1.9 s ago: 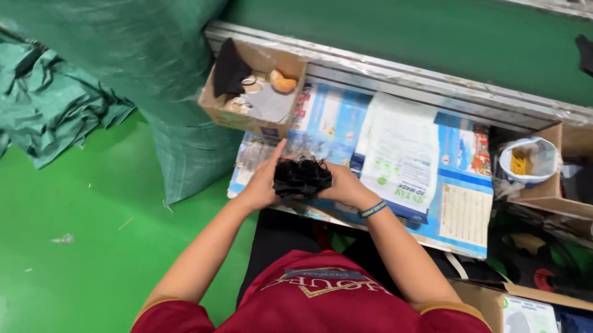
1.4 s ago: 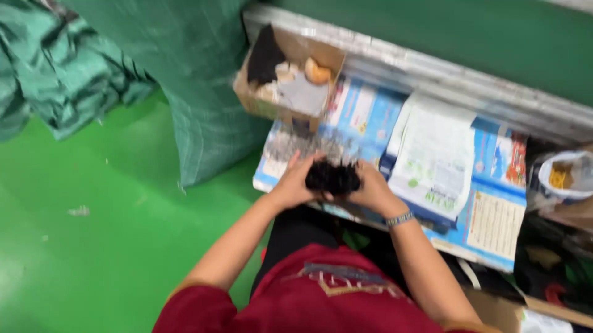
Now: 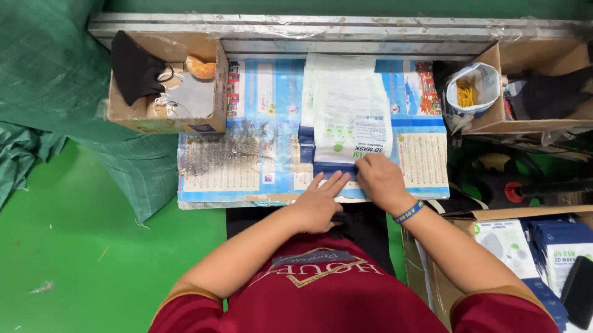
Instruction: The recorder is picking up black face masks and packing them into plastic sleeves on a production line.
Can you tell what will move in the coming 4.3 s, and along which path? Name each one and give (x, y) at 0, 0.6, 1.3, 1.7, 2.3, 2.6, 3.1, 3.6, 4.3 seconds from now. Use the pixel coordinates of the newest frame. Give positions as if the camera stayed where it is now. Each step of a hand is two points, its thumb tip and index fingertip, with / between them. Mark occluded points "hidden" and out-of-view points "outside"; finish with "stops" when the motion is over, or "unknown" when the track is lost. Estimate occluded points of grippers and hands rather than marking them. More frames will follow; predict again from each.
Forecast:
stack of black face masks: (345, 220) (346, 219) (301, 171) (272, 158) (288, 159) (278, 151) hidden hidden hidden
white and blue plastic mask sleeve: (350, 116) (352, 111) (343, 134) (327, 162) (337, 141) (322, 133) (316, 157) (311, 158) (317, 169)
left hand: (342, 230)/(342, 214) (332, 221)/(336, 214) (303, 159)/(302, 142) (270, 157)/(275, 132) (286, 149)/(286, 137) (288, 160)/(296, 147) (305, 161)/(313, 154) (296, 141)/(289, 138) (297, 157)/(293, 153)
right hand: (358, 175)/(356, 165) (362, 166)/(358, 157) (324, 158)/(320, 137) (331, 143)/(323, 127) (301, 153)/(300, 134) (292, 164)/(291, 136) (302, 165)/(291, 134) (309, 129)/(312, 129) (331, 146)/(334, 144)

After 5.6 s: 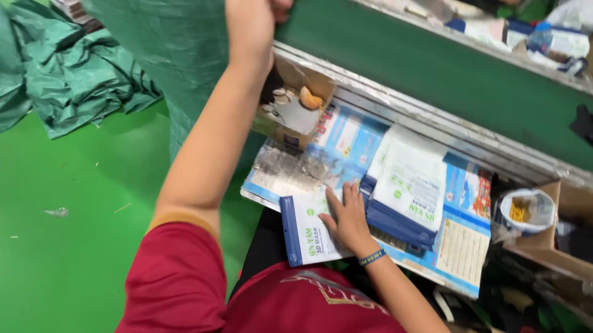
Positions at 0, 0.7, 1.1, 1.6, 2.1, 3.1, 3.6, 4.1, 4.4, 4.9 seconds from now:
white and blue plastic mask sleeve: (320, 227) (407, 174) (452, 206) (452, 206) (452, 206) (452, 206) (452, 206) (461, 214) (461, 220) (468, 214)
stack of black face masks: (584, 125) (584, 125) (584, 125) (556, 18) outside (336, 188) (360, 178) (387, 231) (423, 252) (428, 246)
left hand: outside (387, 165)/(387, 160) (384, 171)/(384, 151) (398, 103)/(389, 89) (421, 96)/(406, 73) (320, 204)/(320, 173) (322, 199)/(322, 166) (361, 235)/(373, 210) (409, 256)/(406, 237) (409, 250)/(410, 234)
right hand: (321, 216)/(325, 194) (434, 170)/(449, 153) (504, 133)/(543, 119) (439, 99)/(448, 98) (431, 95)/(446, 87) (325, 206)/(331, 178) (331, 210)/(332, 201) (428, 235)/(433, 228) (429, 230)/(434, 231) (452, 208)/(452, 198)

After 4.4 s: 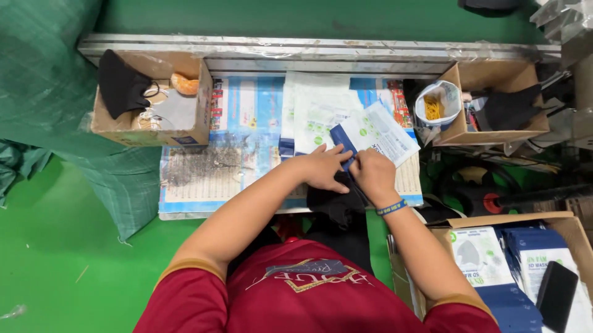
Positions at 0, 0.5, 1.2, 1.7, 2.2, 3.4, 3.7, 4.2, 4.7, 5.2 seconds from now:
white and blue plastic mask sleeve: (375, 141) (375, 136) (335, 139) (320, 130) (323, 139) (319, 226) (329, 223) (335, 212) (339, 212) (346, 218)
stack of black face masks: (335, 202) (333, 197) (281, 179) (274, 172) (254, 166) hidden hidden hidden hidden hidden
left hand: (344, 194)/(338, 175) (341, 190)/(339, 172) (313, 143)/(310, 133) (299, 152)/(306, 145) (292, 153)/(298, 140) (310, 211)/(303, 207) (314, 214)/(304, 209) (309, 215)/(299, 207) (316, 216)/(317, 209) (324, 215)/(312, 207)
right hand: (355, 161)/(359, 159) (362, 134)/(359, 124) (316, 155)/(318, 131) (325, 155)/(323, 128) (298, 175)/(297, 146) (330, 197)/(331, 193) (354, 192)/(354, 182) (363, 188)/(363, 184) (353, 205)/(348, 197) (388, 196)/(384, 186)

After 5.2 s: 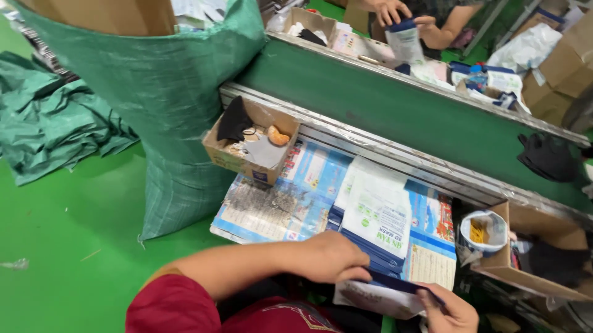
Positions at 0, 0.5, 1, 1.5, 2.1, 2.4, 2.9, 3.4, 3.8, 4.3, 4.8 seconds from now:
stack of black face masks: (550, 157) (550, 157) (550, 157) (504, 135) (394, 96) (402, 102) (320, 211) (288, 232) (284, 240) (279, 236) (308, 222)
left hand: (365, 282)/(354, 272) (276, 168)/(279, 166) (278, 215)/(275, 199) (280, 219)/(276, 203) (369, 96)/(349, 98) (391, 116)/(380, 96) (305, 229)/(303, 164) (295, 238)/(288, 200) (280, 238)/(281, 204) (278, 232)/(279, 212) (290, 235)/(294, 196)
right hand: (423, 294)/(420, 282) (398, 258)/(392, 255) (367, 266)/(364, 256) (503, 146)/(523, 148) (392, 122)/(399, 119) (401, 117)/(415, 109) (315, 224)/(320, 199) (292, 234)/(302, 221) (285, 245)/(291, 220) (295, 232)/(297, 224) (305, 235)/(301, 229)

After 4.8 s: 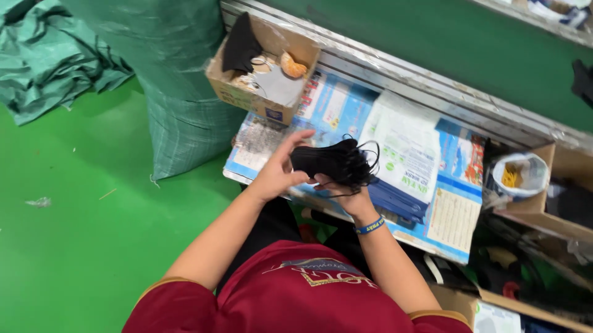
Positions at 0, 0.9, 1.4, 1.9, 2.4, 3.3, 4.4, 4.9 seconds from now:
stack of black face masks: (332, 163) (386, 246) (390, 188) (355, 175) hidden hidden hidden hidden
white and blue plastic mask sleeve: (405, 155) (414, 151) (411, 204) (390, 179) (359, 248) (380, 243) hidden hidden
left hand: (309, 177)/(312, 135) (365, 243)/(369, 233) (372, 185)/(387, 174) (357, 181)/(364, 189) (347, 264)/(347, 258) (377, 236)/(364, 228) (306, 177)/(303, 162) (308, 175)/(305, 162)
right hand: (322, 178)/(317, 172) (407, 197)/(409, 181) (415, 182)/(403, 171) (358, 193)/(367, 165) (359, 244)/(358, 232) (405, 227)/(405, 222) (440, 209)/(442, 208) (438, 212)/(443, 209)

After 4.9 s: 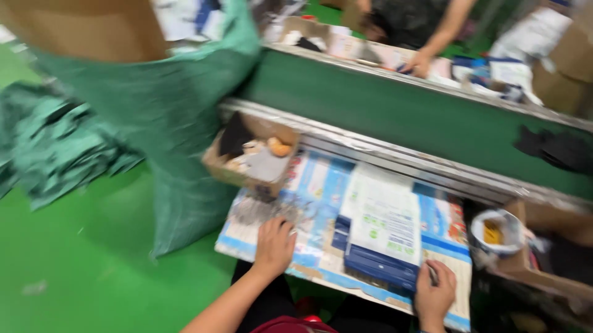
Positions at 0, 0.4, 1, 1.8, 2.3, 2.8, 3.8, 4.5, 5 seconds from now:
stack of black face masks: (558, 150) (558, 150) (558, 150) (558, 150) (417, 112) (372, 119) (303, 244) (311, 251) (289, 300)
left hand: (295, 237)/(291, 224) (289, 243)/(286, 230) (286, 242)/(282, 232) (285, 245)/(281, 233) (286, 240)/(283, 231) (356, 112)/(336, 113) (300, 255)/(296, 218) (299, 255)/(301, 237) (273, 300)/(298, 287)
right hand: (424, 267)/(429, 263) (422, 267)/(425, 262) (425, 267)/(427, 263) (463, 213)/(477, 200) (417, 127)/(431, 129) (384, 131)/(396, 125) (308, 248)/(314, 227) (308, 264)/(314, 238) (371, 269)/(370, 261)

